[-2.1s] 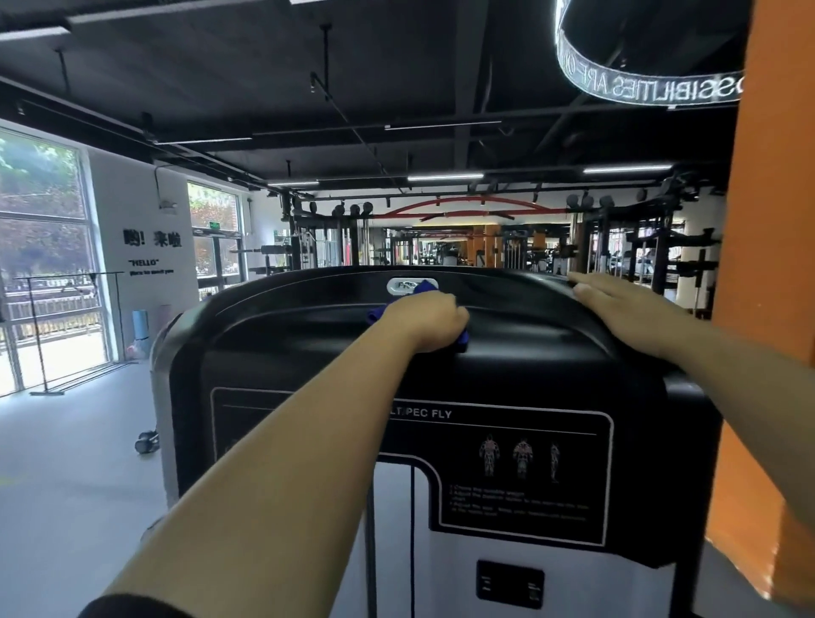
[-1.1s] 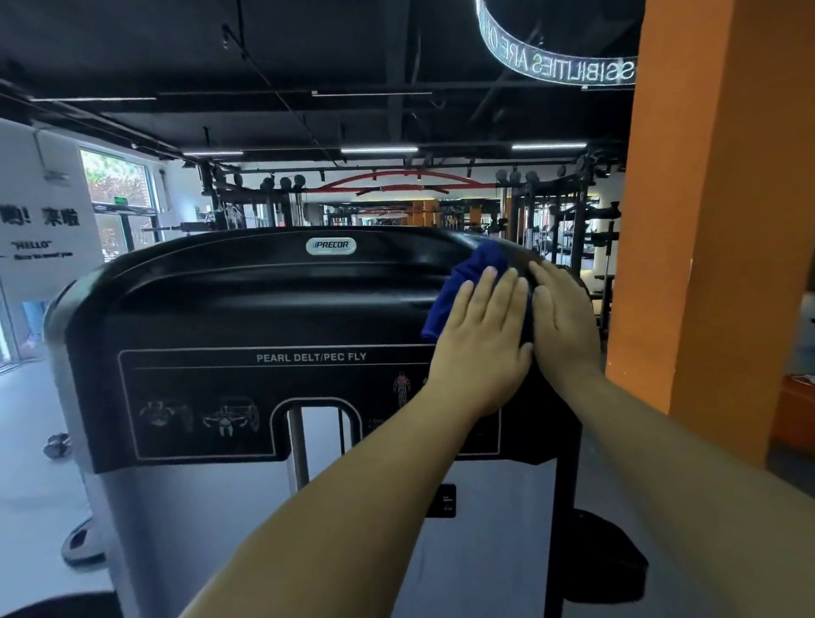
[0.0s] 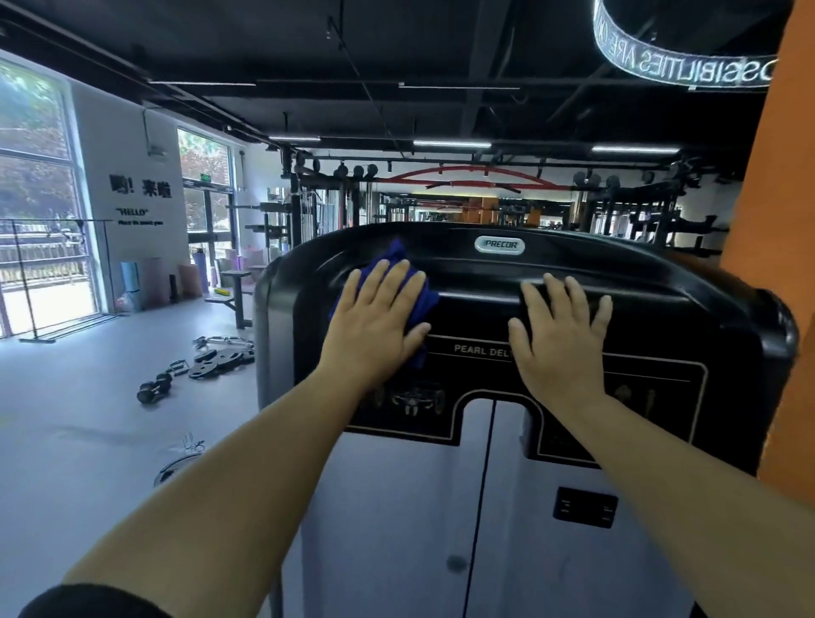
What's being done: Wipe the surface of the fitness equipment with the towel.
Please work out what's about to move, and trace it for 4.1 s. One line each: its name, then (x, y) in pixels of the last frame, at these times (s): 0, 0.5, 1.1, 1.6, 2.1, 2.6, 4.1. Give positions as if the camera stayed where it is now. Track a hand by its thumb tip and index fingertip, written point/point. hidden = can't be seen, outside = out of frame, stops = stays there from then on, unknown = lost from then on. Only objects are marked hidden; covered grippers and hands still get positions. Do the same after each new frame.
blue towel: (397, 283) (283, 324) (303, 273) (273, 387) (271, 287) (284, 286) (406, 296)
left hand: (420, 322)/(411, 274) (304, 347)/(280, 303) (299, 265)/(305, 252) (281, 391)/(255, 361) (281, 307)/(267, 272) (310, 309)/(289, 268) (466, 317)/(441, 282)
right hand: (520, 318)/(531, 285) (444, 323)/(467, 288) (360, 292)/(384, 267) (354, 290)/(380, 268) (346, 291)/(372, 261) (361, 329)/(379, 280) (567, 339)/(563, 292)

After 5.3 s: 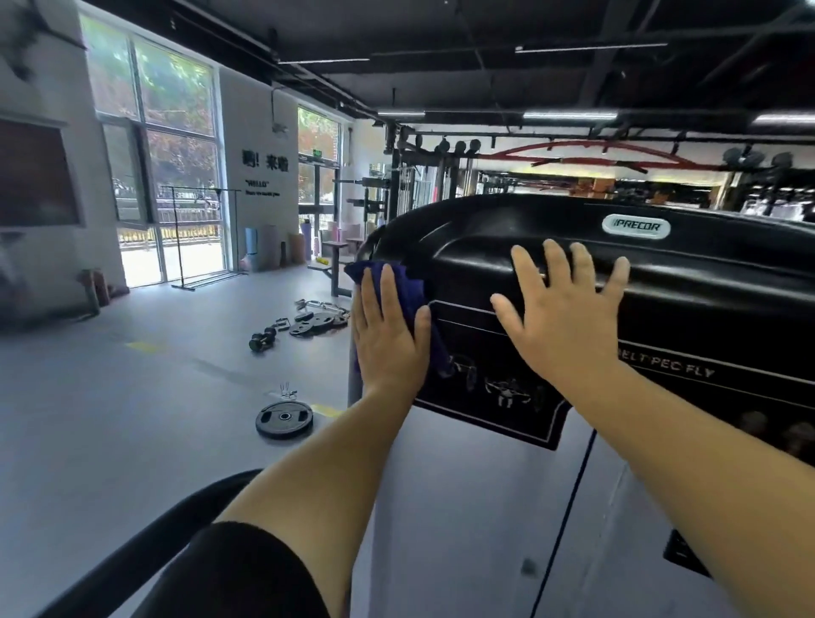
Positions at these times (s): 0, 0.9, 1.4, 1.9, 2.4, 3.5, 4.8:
blue towel: (401, 299) (365, 282) (370, 297) (359, 371) (353, 430) (353, 513) outside
left hand: (419, 305)/(382, 270) (361, 282)/(358, 264) (361, 286)/(352, 266) (365, 378)/(358, 344) (362, 433)/(352, 402) (355, 522)/(345, 482) outside
right hand: (501, 294)/(528, 253) (444, 261)/(480, 236) (376, 360)/(401, 308) (394, 430)/(404, 373) (400, 464)/(399, 405) (397, 571)/(403, 542) outside

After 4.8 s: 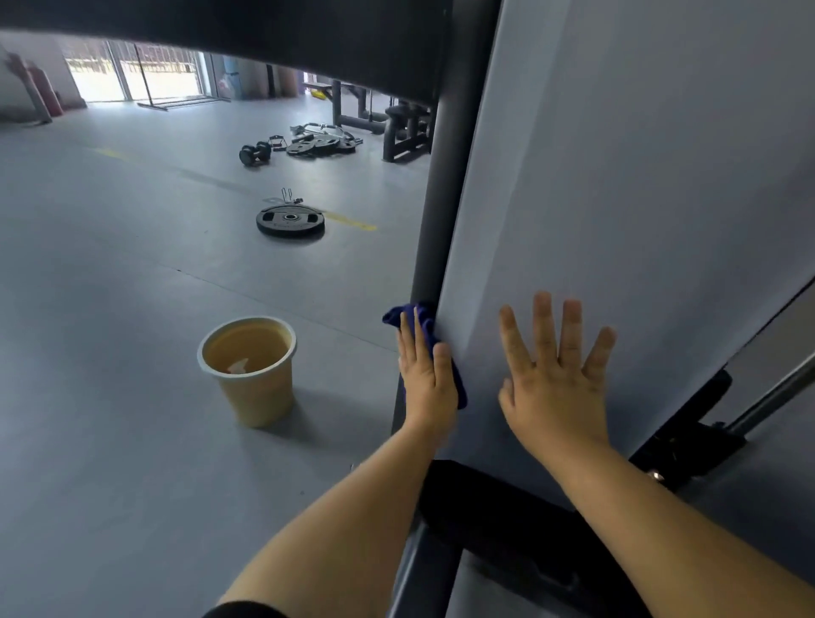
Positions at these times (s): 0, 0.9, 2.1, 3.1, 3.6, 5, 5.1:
blue towel: (427, 338) (440, 467) (498, 496) (453, 519) (455, 530) (623, 610) outside
left hand: (436, 341)/(413, 309) (413, 434)/(405, 434) (450, 462)/(461, 474) (445, 490)/(448, 503) (486, 548)/(451, 522) (573, 586)/(579, 584) (556, 580)/(560, 574)
right hand: (515, 376)/(514, 304) (545, 453)/(512, 387) (623, 595)/(591, 576) outside/(596, 604) outside/(613, 600) (645, 613)/(633, 616) outside

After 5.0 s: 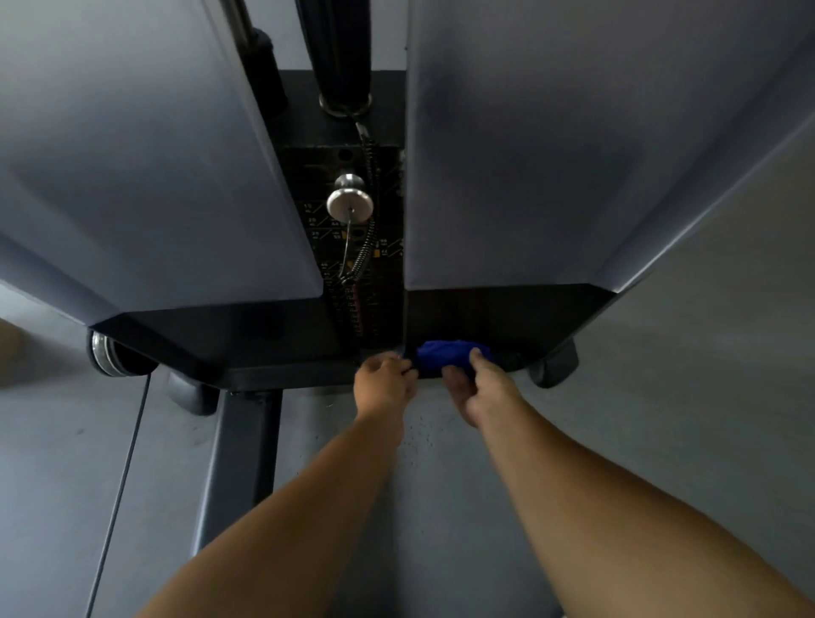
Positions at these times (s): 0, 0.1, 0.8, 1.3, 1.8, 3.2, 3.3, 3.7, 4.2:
blue towel: (448, 357) (503, 350) (544, 323) (562, 311) (542, 287) (563, 343) (568, 338) (592, 309) (691, 242)
left hand: (392, 363)/(399, 357) (375, 367)/(380, 358) (320, 386)/(320, 378) (334, 371)/(337, 359) (340, 383)/(341, 374) (489, 337)/(500, 324) (496, 326)/(509, 315) (490, 306)/(512, 296) (495, 293)/(522, 285)
right hand: (466, 350)/(460, 357) (512, 346)/(505, 351) (562, 322)/(570, 333) (564, 305)/(575, 315) (523, 290)/(566, 285) (590, 335)/(581, 328) (589, 335)/(590, 331) (583, 314)/(614, 304) (679, 249)/(725, 241)

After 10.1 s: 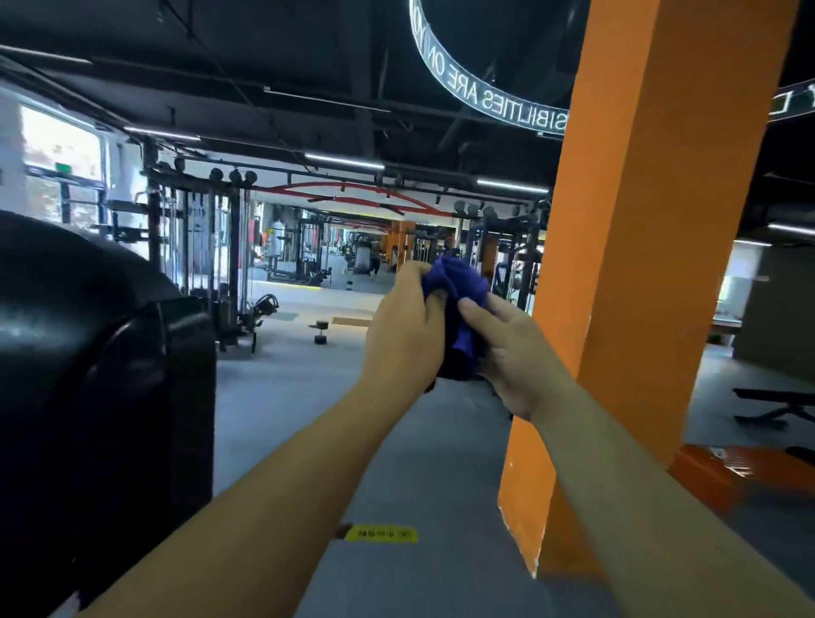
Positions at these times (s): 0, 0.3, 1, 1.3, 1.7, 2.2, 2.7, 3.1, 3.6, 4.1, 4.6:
blue towel: (456, 316) (470, 369) (401, 357) (353, 368) (321, 367) (217, 371) (120, 377) (99, 405) (134, 436) (113, 442) (99, 439)
left hand: (434, 282)/(439, 281) (442, 331)/(453, 325) (374, 341)/(383, 340) (327, 363)/(332, 357) (298, 356)/(299, 358) (188, 373)/(190, 377) (81, 370)/(81, 380) (57, 383)/(55, 386) (86, 412)/(80, 418) (87, 428)/(78, 414) (97, 421)/(83, 422)
right hand: (459, 302)/(446, 302) (496, 328)/(488, 338) (413, 327)/(407, 332) (359, 330)/(354, 337) (298, 338)/(297, 340) (214, 333)/(217, 336) (90, 329)/(108, 339) (62, 382)/(56, 386) (88, 418)/(79, 426) (72, 436)/(67, 433) (37, 414)/(54, 415)

